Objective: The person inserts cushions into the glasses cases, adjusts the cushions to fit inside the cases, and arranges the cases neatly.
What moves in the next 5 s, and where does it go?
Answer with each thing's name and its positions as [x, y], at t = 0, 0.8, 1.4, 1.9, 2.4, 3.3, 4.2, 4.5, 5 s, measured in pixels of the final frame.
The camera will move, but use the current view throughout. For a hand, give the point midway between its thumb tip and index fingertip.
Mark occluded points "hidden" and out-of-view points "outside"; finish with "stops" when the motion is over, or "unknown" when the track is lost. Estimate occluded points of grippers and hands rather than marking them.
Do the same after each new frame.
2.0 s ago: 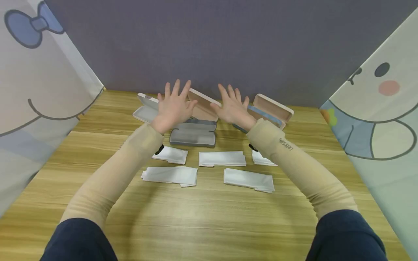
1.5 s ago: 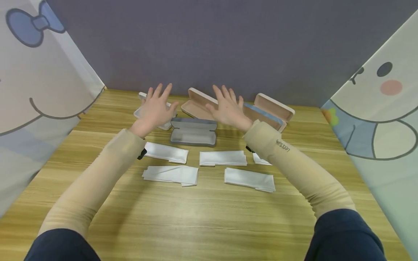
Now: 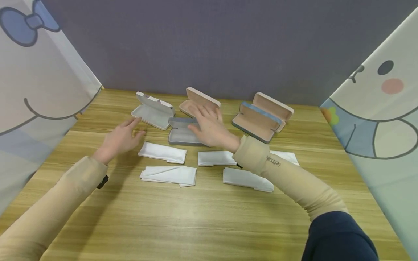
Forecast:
folded white cloth cushion: [162, 152] [162, 152] [162, 152] [164, 152] [164, 153] [163, 153] [165, 148] [167, 141] [173, 132]
left hand: [138, 123] [143, 137] [145, 141] [144, 144] [145, 147] [143, 151] [143, 147] [144, 139] [147, 127]
right hand: [185, 115] [174, 141] [175, 152] [179, 155] [181, 158] [181, 156] [183, 147] [187, 141] [193, 133]

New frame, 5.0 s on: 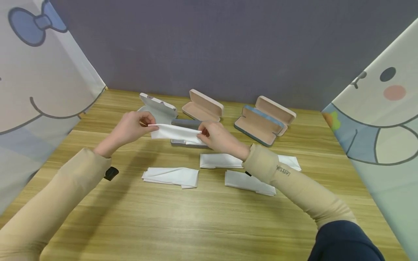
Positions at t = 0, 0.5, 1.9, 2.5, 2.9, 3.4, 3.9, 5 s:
folded white cloth cushion: [178, 133] [185, 131] [191, 137] stops
left hand: [151, 128] [160, 126] [169, 133] [172, 135] [172, 135] [171, 134] [170, 134] [172, 127]
right hand: [196, 135] [204, 132] [210, 137] [212, 138] [212, 138] [213, 138] [213, 139] [214, 133]

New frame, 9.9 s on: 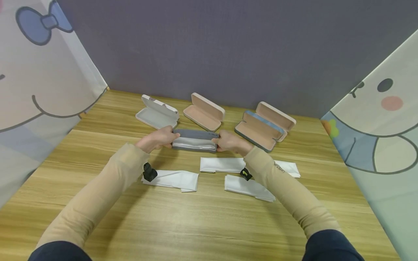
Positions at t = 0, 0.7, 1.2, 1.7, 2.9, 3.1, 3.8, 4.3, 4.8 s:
left hand: [174, 134] [174, 135] [175, 138] [175, 138] [174, 139] [173, 140] stops
right hand: [214, 142] [215, 143] [214, 144] [213, 145] [214, 146] [213, 146] [213, 146] [213, 152] [213, 154]

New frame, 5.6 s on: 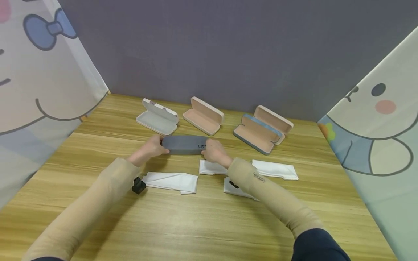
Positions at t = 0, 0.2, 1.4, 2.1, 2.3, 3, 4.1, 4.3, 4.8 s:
gray glasses case: [185, 145] [179, 145] [155, 148] [157, 149] [147, 150] stops
left hand: [163, 147] [156, 147] [128, 152] [128, 148] [130, 135] [185, 106] [191, 97] [192, 97] [194, 101]
right hand: [202, 152] [197, 154] [173, 157] [172, 157] [176, 154] [212, 124] [218, 121] stops

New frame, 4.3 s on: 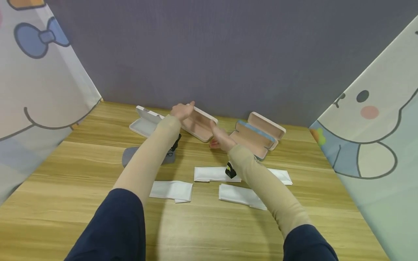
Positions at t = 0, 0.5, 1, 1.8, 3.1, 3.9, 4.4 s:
pink glasses case: [199, 123] [200, 123] [200, 124] [202, 128] [203, 135] stops
left hand: [186, 104] [188, 107] [187, 108] [189, 115] [189, 124] [197, 132] [199, 149]
right hand: [212, 125] [213, 124] [212, 125] [218, 127] [221, 131] [231, 125] [232, 139]

